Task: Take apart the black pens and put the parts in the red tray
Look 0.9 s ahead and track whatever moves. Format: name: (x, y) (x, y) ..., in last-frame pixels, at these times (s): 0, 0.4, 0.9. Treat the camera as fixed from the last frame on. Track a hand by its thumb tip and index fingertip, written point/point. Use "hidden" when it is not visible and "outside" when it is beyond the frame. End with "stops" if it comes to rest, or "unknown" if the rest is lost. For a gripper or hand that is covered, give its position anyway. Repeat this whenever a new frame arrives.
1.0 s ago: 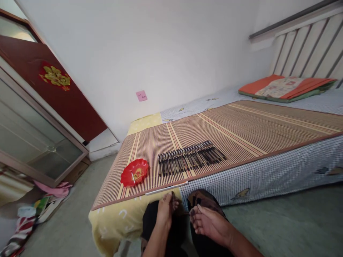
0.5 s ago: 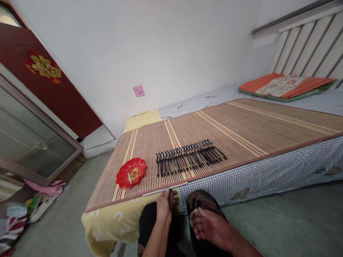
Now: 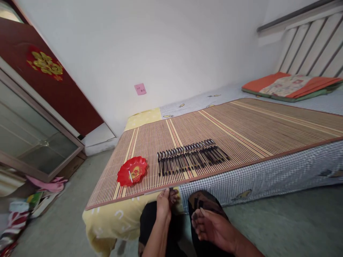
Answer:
left hand: (171, 186)/(172, 190) (169, 186)/(170, 190) (182, 204)/(184, 209)

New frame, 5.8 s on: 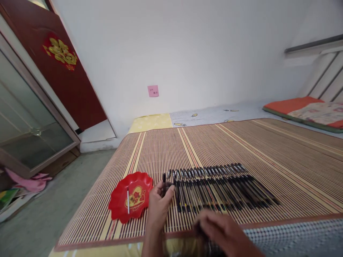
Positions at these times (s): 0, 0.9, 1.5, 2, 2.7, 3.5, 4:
black pen barrel: (163, 186) (163, 181) (175, 185) (175, 185) (179, 189) (177, 191) (179, 193)
black pen refill with silver tip: hidden (180, 172) (193, 159) (194, 161) (186, 169) (177, 173) (180, 175)
left hand: (173, 185)/(172, 185) (166, 180)/(172, 180) (176, 183)/(178, 179) (175, 184)/(177, 179) (180, 186)/(182, 184) (178, 183)/(177, 183) (181, 183)/(179, 184)
right hand: (199, 203)/(191, 214) (181, 161)/(179, 163) (201, 150)/(199, 150) (202, 150)/(199, 150) (188, 161)/(183, 160) (183, 162)/(176, 161) (181, 170)/(175, 169)

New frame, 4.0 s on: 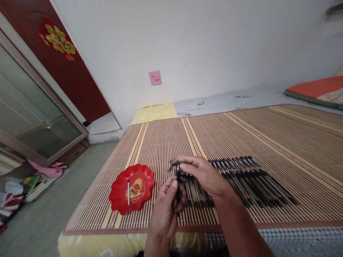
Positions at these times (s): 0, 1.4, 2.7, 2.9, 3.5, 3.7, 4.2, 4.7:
black pen barrel: (177, 190) (177, 191) (174, 186) (143, 182) (146, 186) (150, 185) (160, 183) (169, 181)
black pen refill with silver tip: (178, 171) (179, 171) (174, 169) (137, 168) (142, 170) (148, 170) (161, 170) hidden
clear and black pen cap: (170, 168) (170, 168) (170, 168) (170, 167) (169, 182) (171, 178) (175, 167) (177, 160)
left hand: (178, 180)/(178, 179) (179, 180)/(178, 179) (171, 177)/(172, 179) (144, 176)/(146, 181) (145, 176)/(147, 179) (151, 176)/(151, 177) (162, 178)/(163, 176) (172, 179)/(173, 178)
right hand: (180, 165)/(173, 164) (179, 162)/(177, 164) (179, 159)/(176, 164) (174, 167)/(170, 162) (170, 176)/(169, 175) (168, 182)/(167, 181) (175, 162)/(175, 159) (179, 158)/(178, 150)

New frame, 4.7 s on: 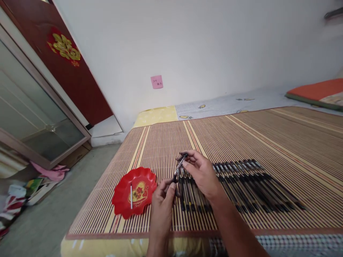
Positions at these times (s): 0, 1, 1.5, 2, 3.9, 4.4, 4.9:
black pen barrel: (173, 184) (172, 191) hidden hidden (145, 197) stops
clear and black pen cap: (181, 163) (174, 179) hidden hidden (148, 178) stops
right hand: (183, 161)/(182, 153) (176, 172)/(176, 169) (182, 165)/(181, 165) (183, 164)/(183, 164) outside outside unknown

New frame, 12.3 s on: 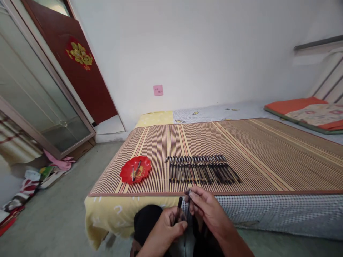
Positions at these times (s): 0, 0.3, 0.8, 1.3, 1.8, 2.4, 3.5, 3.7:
black pen barrel: (178, 210) (182, 209) (186, 211) (188, 213) (191, 216) (190, 218) stops
black pen refill with silver tip: (189, 203) (208, 193) (216, 188) (217, 189) (221, 192) (199, 201) (199, 198) (199, 198)
left hand: (189, 221)/(183, 221) (179, 211)/(184, 226) (182, 213)/(188, 228) (183, 214)/(191, 229) (186, 218)/(192, 229) (188, 215)/(192, 235) (190, 215)/(193, 233) (190, 215)/(195, 232)
right hand: (189, 192)/(186, 194) (216, 181)/(212, 179) (231, 178)/(228, 177) (233, 180)/(230, 177) (232, 182)/(228, 178) (201, 196)/(194, 193) (214, 184)/(199, 188) (214, 185)/(197, 187)

